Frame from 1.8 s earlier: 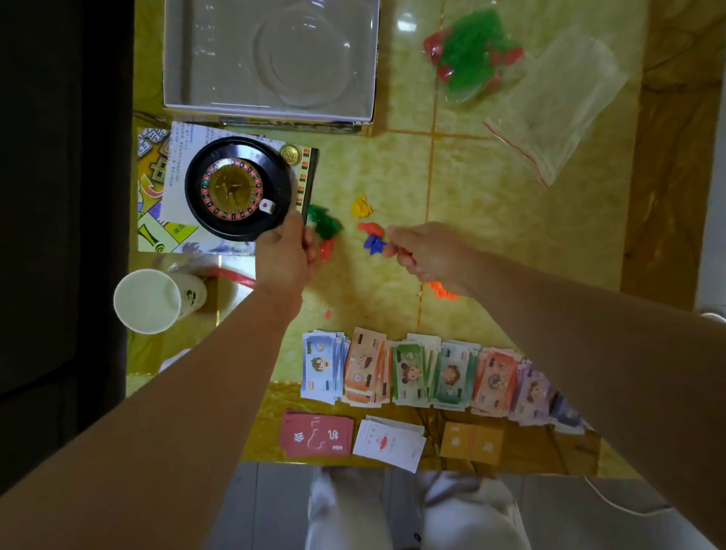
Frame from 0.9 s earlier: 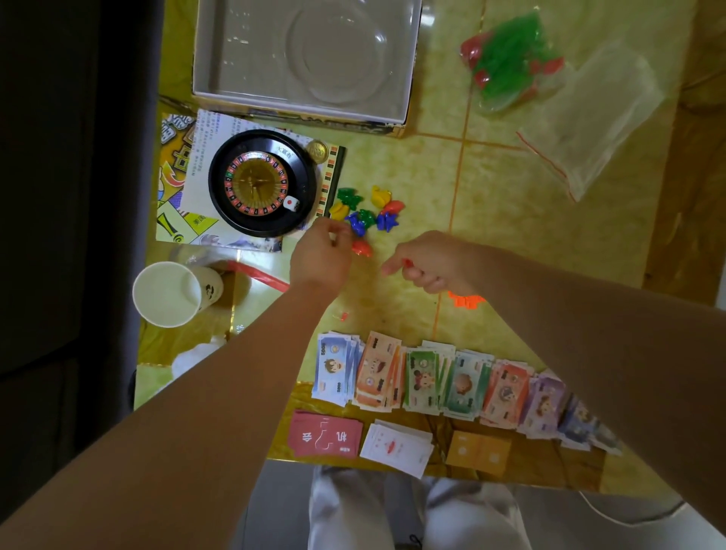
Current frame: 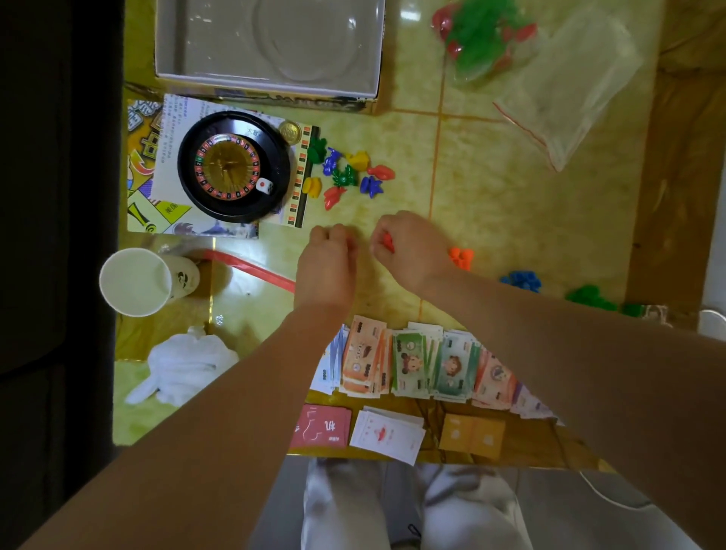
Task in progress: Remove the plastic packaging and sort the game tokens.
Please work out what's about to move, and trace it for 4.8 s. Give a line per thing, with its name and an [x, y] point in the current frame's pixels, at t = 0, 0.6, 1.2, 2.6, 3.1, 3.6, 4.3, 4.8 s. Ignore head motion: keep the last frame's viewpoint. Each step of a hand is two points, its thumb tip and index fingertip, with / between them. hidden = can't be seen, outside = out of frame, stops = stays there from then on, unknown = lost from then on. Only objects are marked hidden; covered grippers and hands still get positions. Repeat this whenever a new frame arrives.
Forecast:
pile of small red tokens: [387, 242] [372, 238] [365, 243] [372, 261] [373, 263] stops
left hand: [341, 246]/[344, 240] [345, 262]/[357, 230] [355, 270]/[336, 243] [348, 273]/[358, 238] [340, 267]/[349, 238] [306, 197]/[313, 167] [345, 204]/[324, 179] [311, 195]/[307, 155]
right hand: [374, 242]/[374, 243] [387, 247]/[371, 225] [391, 257]/[382, 219] [396, 262]/[379, 222] [388, 254]/[376, 228] [363, 198]/[369, 154] [386, 172]/[382, 173] [369, 174]/[367, 152]

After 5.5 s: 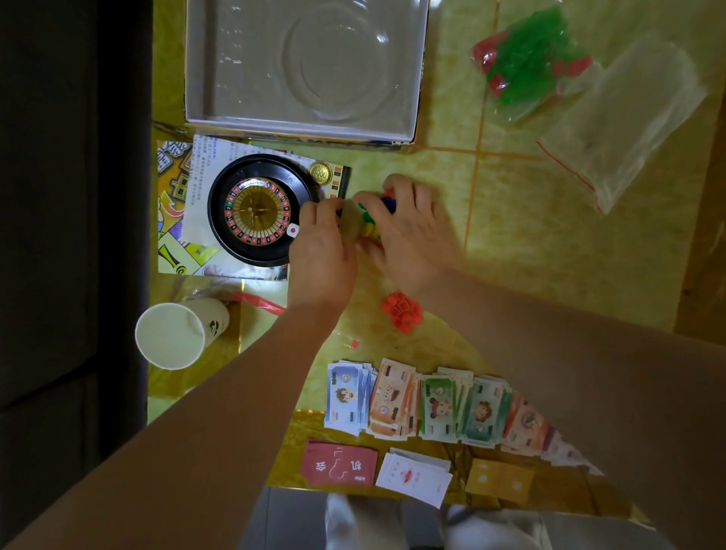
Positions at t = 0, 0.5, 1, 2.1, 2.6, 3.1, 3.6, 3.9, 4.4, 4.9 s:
bunch of multicolored plastic pawns: [370, 219] [396, 229] [372, 226] [398, 238] [402, 228] [366, 244] [338, 294] [328, 309] [323, 311] [329, 305]
left hand: [335, 231]/[340, 201] [340, 245]/[346, 228] [320, 285]/[324, 273] [390, 274]/[396, 199] [389, 252]/[391, 189] [351, 272]/[349, 234] [332, 320]/[329, 280] [306, 340]/[306, 286] [276, 339]/[277, 311] [278, 306]/[265, 278]
right hand: [364, 239]/[364, 198] [383, 255]/[385, 208] [385, 240]/[369, 206] [427, 262]/[429, 231] [425, 240]/[439, 199] [374, 250]/[368, 215] [353, 291]/[345, 274] [345, 304]/[337, 276] [338, 313]/[331, 294] [338, 278]/[320, 239]

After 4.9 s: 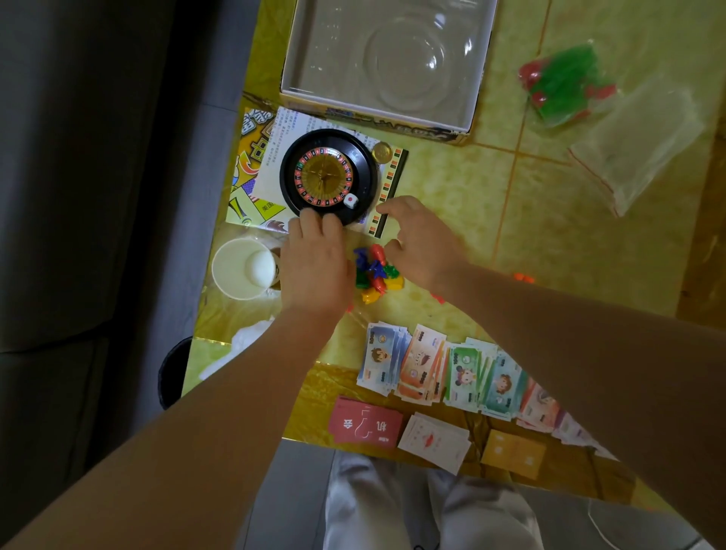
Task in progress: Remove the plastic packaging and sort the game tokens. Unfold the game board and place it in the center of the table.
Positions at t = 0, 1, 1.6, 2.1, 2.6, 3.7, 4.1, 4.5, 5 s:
bag of green and red houses: [565, 84] [565, 84] [565, 84] [549, 106] [531, 138] [644, 250] [646, 258] [660, 232] [660, 232]
empty clear plastic bag: [638, 143] [638, 143] [638, 143] [638, 143] [636, 160] [716, 264] [722, 274] outside outside
game box with clear plastic tray: [388, 54] [388, 54] [388, 54] [388, 54] [388, 54] [388, 54] [388, 54] [388, 54] outside
black toy roulette wheel: [327, 176] [320, 189] [331, 183] stops
clear zip bag with red strip: [309, 273] [324, 291] stops
left hand: [338, 257]/[329, 231] [403, 238]/[384, 191] [494, 158]/[508, 120] [544, 90]/[510, 75] [553, 135]/[535, 133] [669, 258]/[631, 247] [666, 245]/[611, 215] [512, 171]/[524, 176] [401, 110]/[402, 129]
right hand: [392, 240]/[378, 206] [477, 236]/[460, 198] [579, 95]/[555, 128] [565, 117]/[575, 114] [600, 179]/[602, 150] [708, 293]/[705, 274] outside/[724, 249] [606, 192]/[593, 202] [462, 106]/[471, 115]

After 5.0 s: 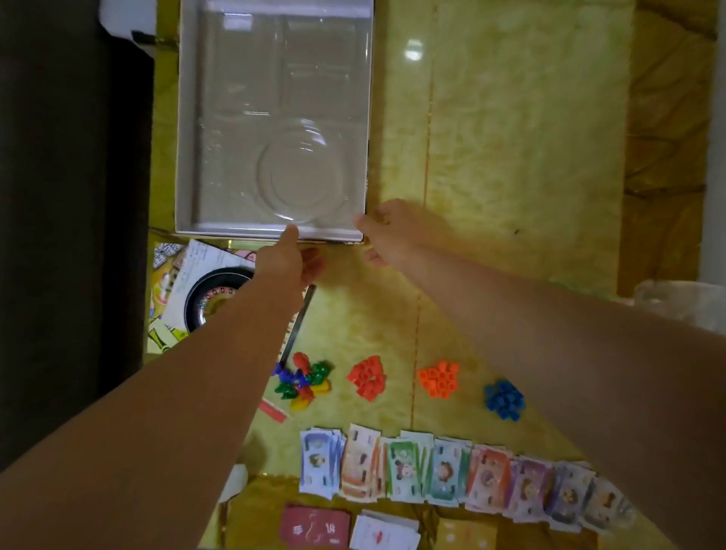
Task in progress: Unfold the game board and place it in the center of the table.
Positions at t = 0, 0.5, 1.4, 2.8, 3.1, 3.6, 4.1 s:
folding paper game board: [165, 289] [165, 289] [182, 276] [224, 285] [188, 283] [100, 300] [166, 278]
game box with clear plastic tray: [276, 116] [247, 105] [239, 106] stops
black toy roulette wheel: [218, 303] [218, 303] [260, 305] [284, 285] [285, 281] [279, 286] [288, 285]
white instruction sheet: [191, 274] [191, 274] [228, 271] [292, 330] [291, 325] [288, 330] [308, 331]
left hand: [296, 226]/[303, 240] [255, 218]/[265, 228] [200, 309]/[194, 298] [210, 299]/[200, 310] [133, 302]/[123, 304] [31, 334]/[22, 329] [118, 340]/[133, 334]
right hand: [352, 216]/[372, 211] [315, 215]/[326, 189] [314, 289]/[318, 297] [333, 282]/[331, 282] [339, 283]/[339, 292] [328, 296]/[345, 271] [339, 293]/[345, 298]

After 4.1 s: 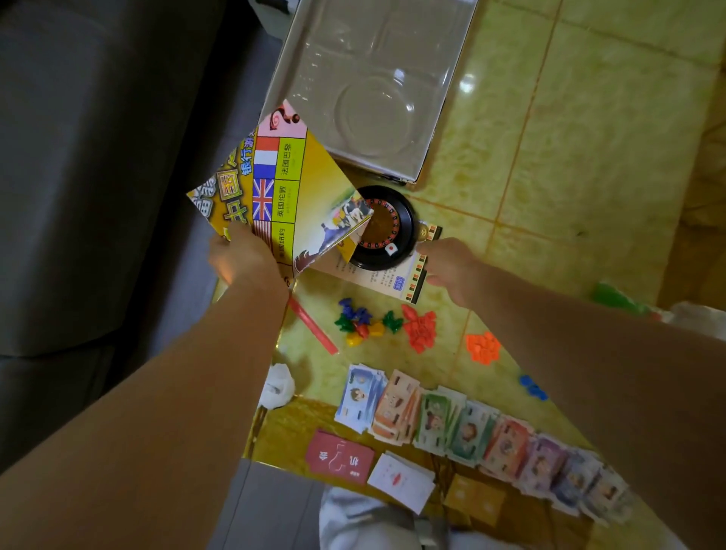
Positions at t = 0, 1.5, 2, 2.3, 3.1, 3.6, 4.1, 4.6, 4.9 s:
folding paper game board: [278, 193] [606, 204] [626, 221] [639, 256] [652, 206] [706, 148] [702, 151] [706, 160] [684, 192]
black toy roulette wheel: [380, 227] [348, 212] stops
white instruction sheet: [380, 276] [318, 243] stops
left hand: [234, 231]/[248, 229] [558, 211]/[546, 198] [544, 236]/[488, 208] [592, 206]/[577, 219] [642, 207]/[594, 195] [679, 186]/[666, 193] [658, 198]/[660, 214] [661, 204]/[679, 213] [624, 203]/[636, 222]
right hand: [418, 247]/[418, 255] [637, 239]/[618, 259] [672, 249]/[663, 240] [703, 233]/[722, 195] [665, 224]/[649, 223] [683, 198]/[678, 184] [681, 209]/[658, 206] [668, 222]/[650, 202] [681, 219]/[668, 222]

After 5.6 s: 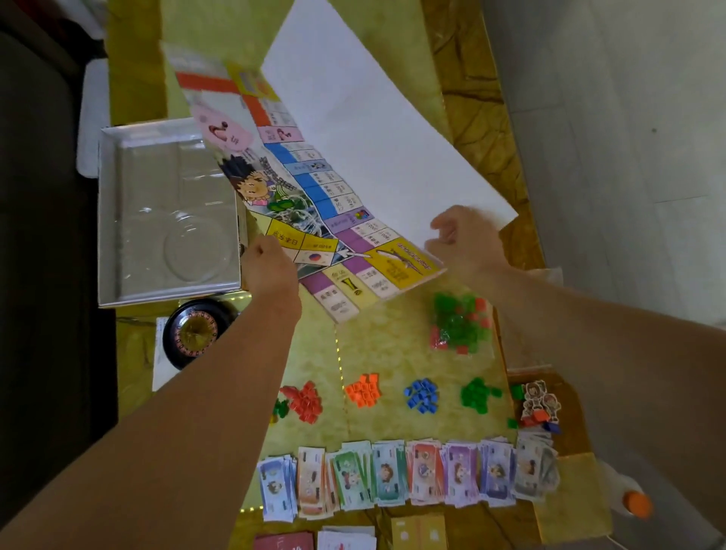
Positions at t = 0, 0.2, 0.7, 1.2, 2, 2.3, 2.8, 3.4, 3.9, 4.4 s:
folding paper game board: [329, 181] [317, 192] [350, 193] [368, 139] [362, 121] [375, 153] [375, 164] [362, 177] [365, 181] [374, 183]
left hand: [271, 239]/[282, 248] [270, 239]/[285, 243] [294, 248]/[325, 254] [357, 204]/[397, 217] [333, 213]/[318, 214] [357, 257]/[356, 266] [347, 281]/[352, 293] [326, 289]/[325, 271] [331, 275]/[330, 248] [359, 278]/[358, 264]
right hand: [430, 237]/[435, 226] [391, 234]/[403, 262] [399, 236]/[387, 224] [407, 156]/[402, 142] [488, 185]/[508, 168] [489, 214]/[513, 211] [397, 268]/[398, 241] [386, 271]/[380, 245] [389, 265]/[387, 242] [433, 260]/[424, 243]

